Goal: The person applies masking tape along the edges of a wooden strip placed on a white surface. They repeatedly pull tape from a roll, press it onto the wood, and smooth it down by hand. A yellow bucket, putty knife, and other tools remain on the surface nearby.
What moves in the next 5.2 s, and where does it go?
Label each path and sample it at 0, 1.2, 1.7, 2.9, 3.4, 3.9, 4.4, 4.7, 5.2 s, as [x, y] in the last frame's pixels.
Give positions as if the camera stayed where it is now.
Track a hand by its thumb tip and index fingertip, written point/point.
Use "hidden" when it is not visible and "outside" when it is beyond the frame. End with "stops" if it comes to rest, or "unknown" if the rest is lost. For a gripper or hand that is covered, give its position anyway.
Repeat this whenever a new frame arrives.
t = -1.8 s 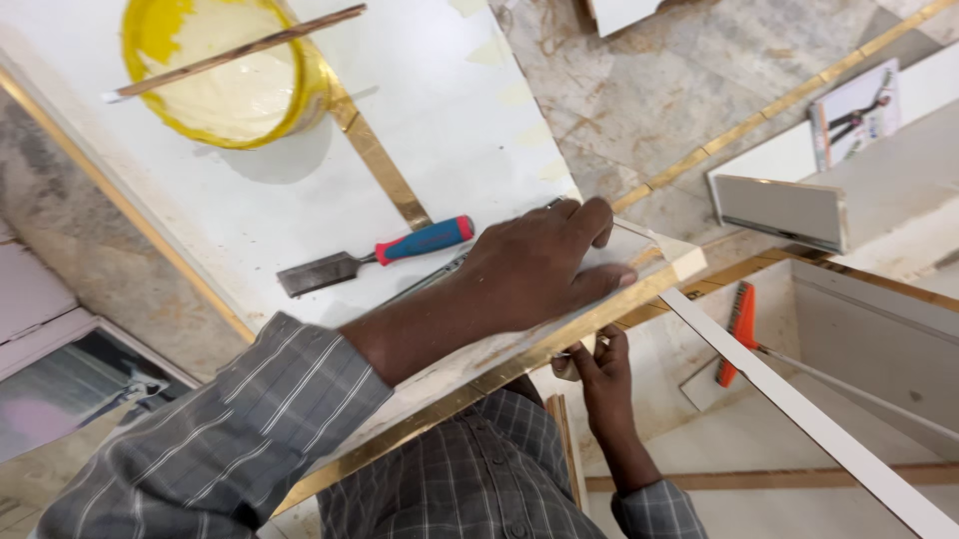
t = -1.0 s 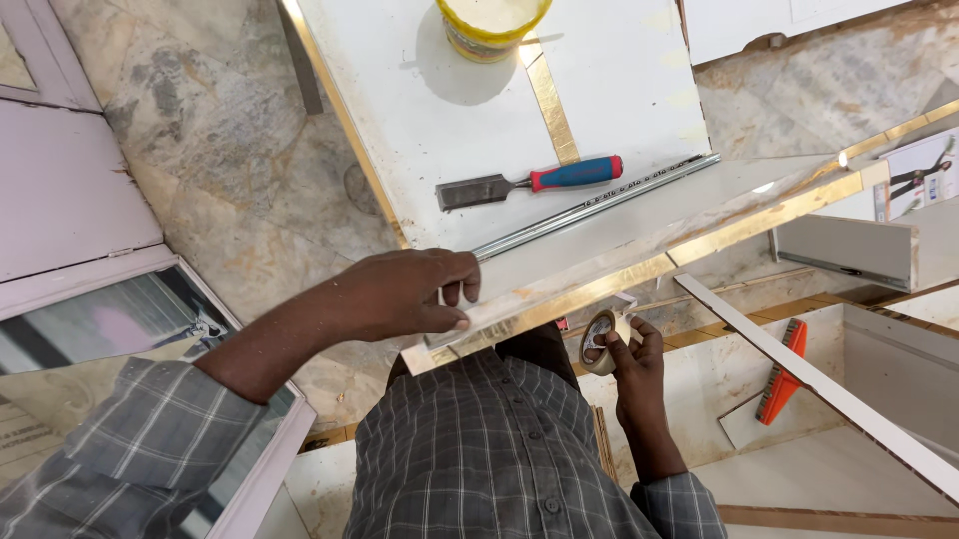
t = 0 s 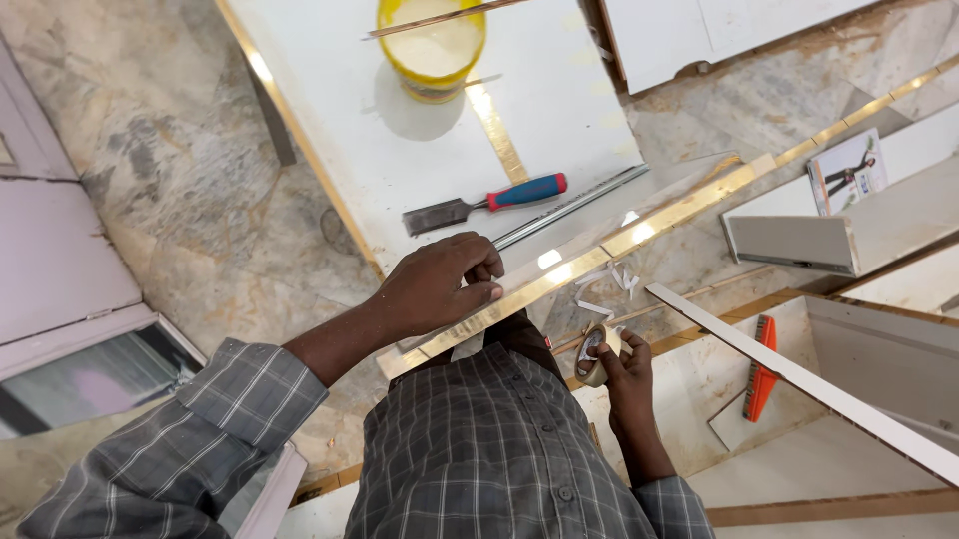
roll of masking tape: [596, 355] [687, 248] [676, 260] [708, 229] [704, 226] [691, 226] [679, 225] stops
left hand: [496, 295]/[488, 279] [683, 137]/[659, 142] [579, 120]/[566, 96] [701, 143]/[681, 142] [688, 141]/[672, 142] [683, 145]/[668, 142] [685, 152]/[666, 150] [687, 157]/[665, 152] [691, 153]/[691, 126]
right hand: [604, 346]/[617, 332] [691, 250]/[717, 231] [682, 257]/[693, 229] [725, 199]/[699, 196] [720, 195]/[692, 194] [705, 192]/[684, 194] [693, 188]/[682, 195] [688, 187]/[677, 194] [683, 189]/[671, 193]

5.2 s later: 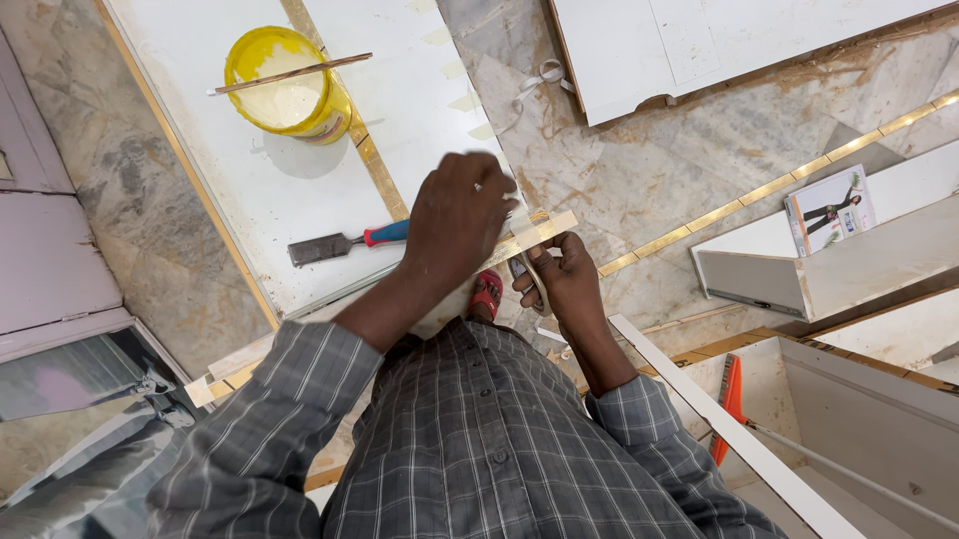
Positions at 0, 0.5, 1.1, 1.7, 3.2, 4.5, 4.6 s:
left hand: [515, 213]/[510, 187] [524, 245]/[515, 225] [519, 219]/[512, 211] [515, 213]/[512, 209] [521, 225]/[520, 208] [534, 243]/[513, 216] [533, 241]/[513, 214]

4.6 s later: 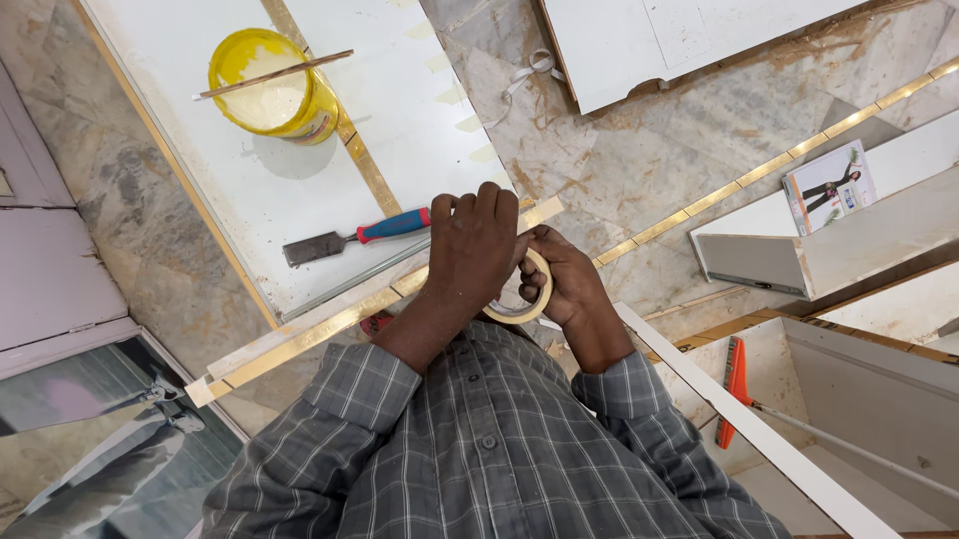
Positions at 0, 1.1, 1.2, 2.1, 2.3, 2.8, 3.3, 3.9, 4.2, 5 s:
roll of masking tape: [520, 286] [507, 279] [506, 278] [511, 305] [506, 301] [513, 315] [515, 311] [509, 308] stops
left hand: [526, 238]/[504, 211] [519, 214]/[496, 192] [509, 194]/[497, 186] [511, 303]/[496, 281] [508, 294]/[493, 276] [494, 261]/[480, 255] [486, 218]/[468, 211] [483, 214]/[465, 208] [482, 214]/[466, 207] [480, 225]/[466, 219]
right hand: [534, 235]/[528, 236] [522, 234]/[528, 235] [520, 234]/[525, 234] [512, 317]/[512, 277] [517, 312]/[510, 274] [513, 296]/[533, 266] [513, 270]/[503, 285] [507, 268]/[499, 283] [504, 267]/[498, 282] [502, 262]/[499, 267]

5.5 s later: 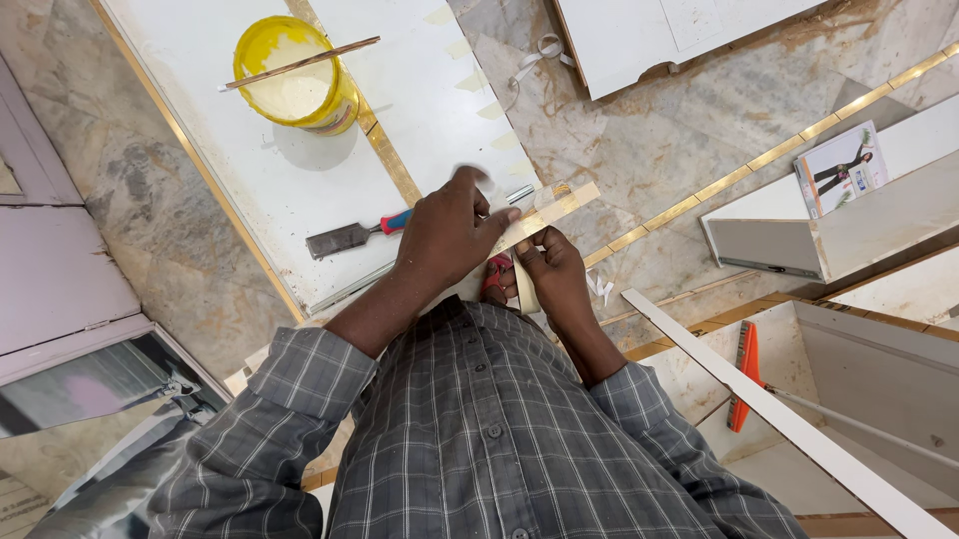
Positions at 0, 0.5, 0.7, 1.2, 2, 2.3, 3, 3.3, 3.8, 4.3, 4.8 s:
left hand: [511, 212]/[481, 187] [505, 226]/[498, 194] [509, 224]/[498, 201] [504, 227]/[491, 208] [516, 216]/[499, 207] [518, 206]/[502, 218] [518, 231]/[497, 200] [523, 242]/[510, 178] [522, 239]/[501, 202] stops

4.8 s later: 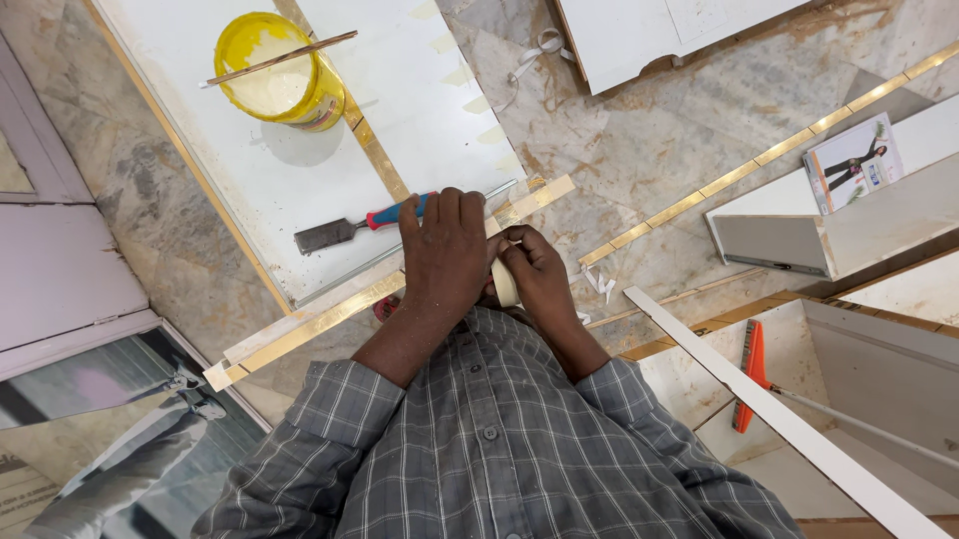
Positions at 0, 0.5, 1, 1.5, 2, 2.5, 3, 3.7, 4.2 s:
roll of masking tape: [503, 280] [503, 284] [497, 262] [480, 271] [456, 288] [457, 274] [454, 310] [534, 235] [540, 254]
left hand: [498, 243]/[475, 203] [493, 237]/[478, 215] [474, 236]/[470, 217] [450, 220]/[453, 212] [423, 238]/[426, 222] [406, 252]/[414, 243] [393, 266]/[378, 244] [414, 270]/[395, 240] [402, 280]/[389, 250]
right hand: [504, 245]/[495, 245] [510, 233]/[494, 238] [518, 232]/[508, 233] [485, 235]/[489, 232] [431, 298]/[468, 266] [422, 298]/[429, 264] [431, 316]/[470, 296] [502, 229]/[555, 207] [521, 239]/[572, 219]

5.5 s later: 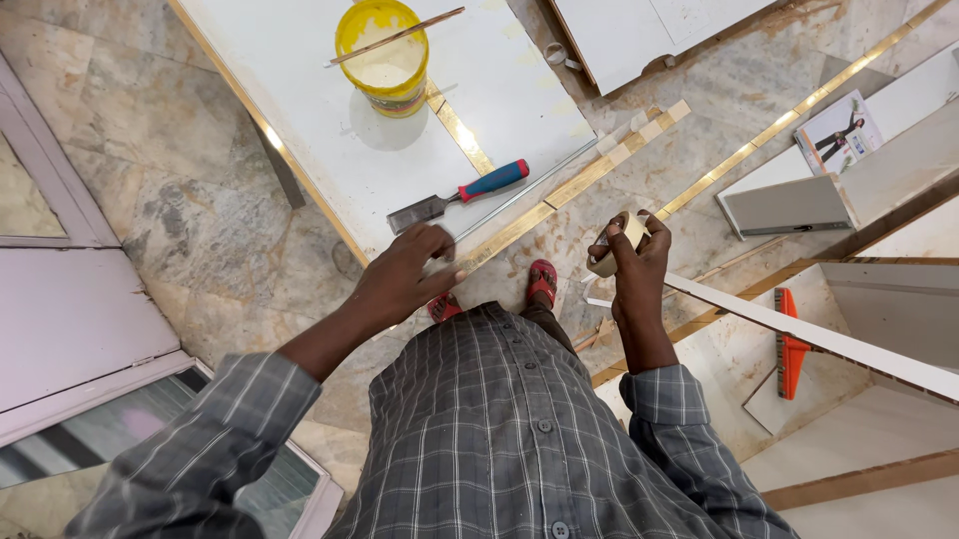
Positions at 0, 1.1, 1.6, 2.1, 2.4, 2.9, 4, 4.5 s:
roll of masking tape: [617, 244] [597, 254] [609, 277] [609, 275] [600, 266] [684, 228] [353, 262] [395, 243]
left hand: [461, 276]/[445, 260] [463, 284]/[448, 257] [560, 192]/[540, 162] [563, 200]/[562, 163] [521, 250]/[513, 213] [423, 365]/[416, 352] [394, 369]/[395, 378] [378, 357]/[363, 375]
right hand: [615, 229]/[639, 214] [591, 243]/[614, 225] [607, 263]/[628, 250] [607, 261]/[626, 248] [599, 252]/[616, 238] [615, 269]/[683, 215] [388, 345]/[331, 282] [422, 324]/[374, 254]

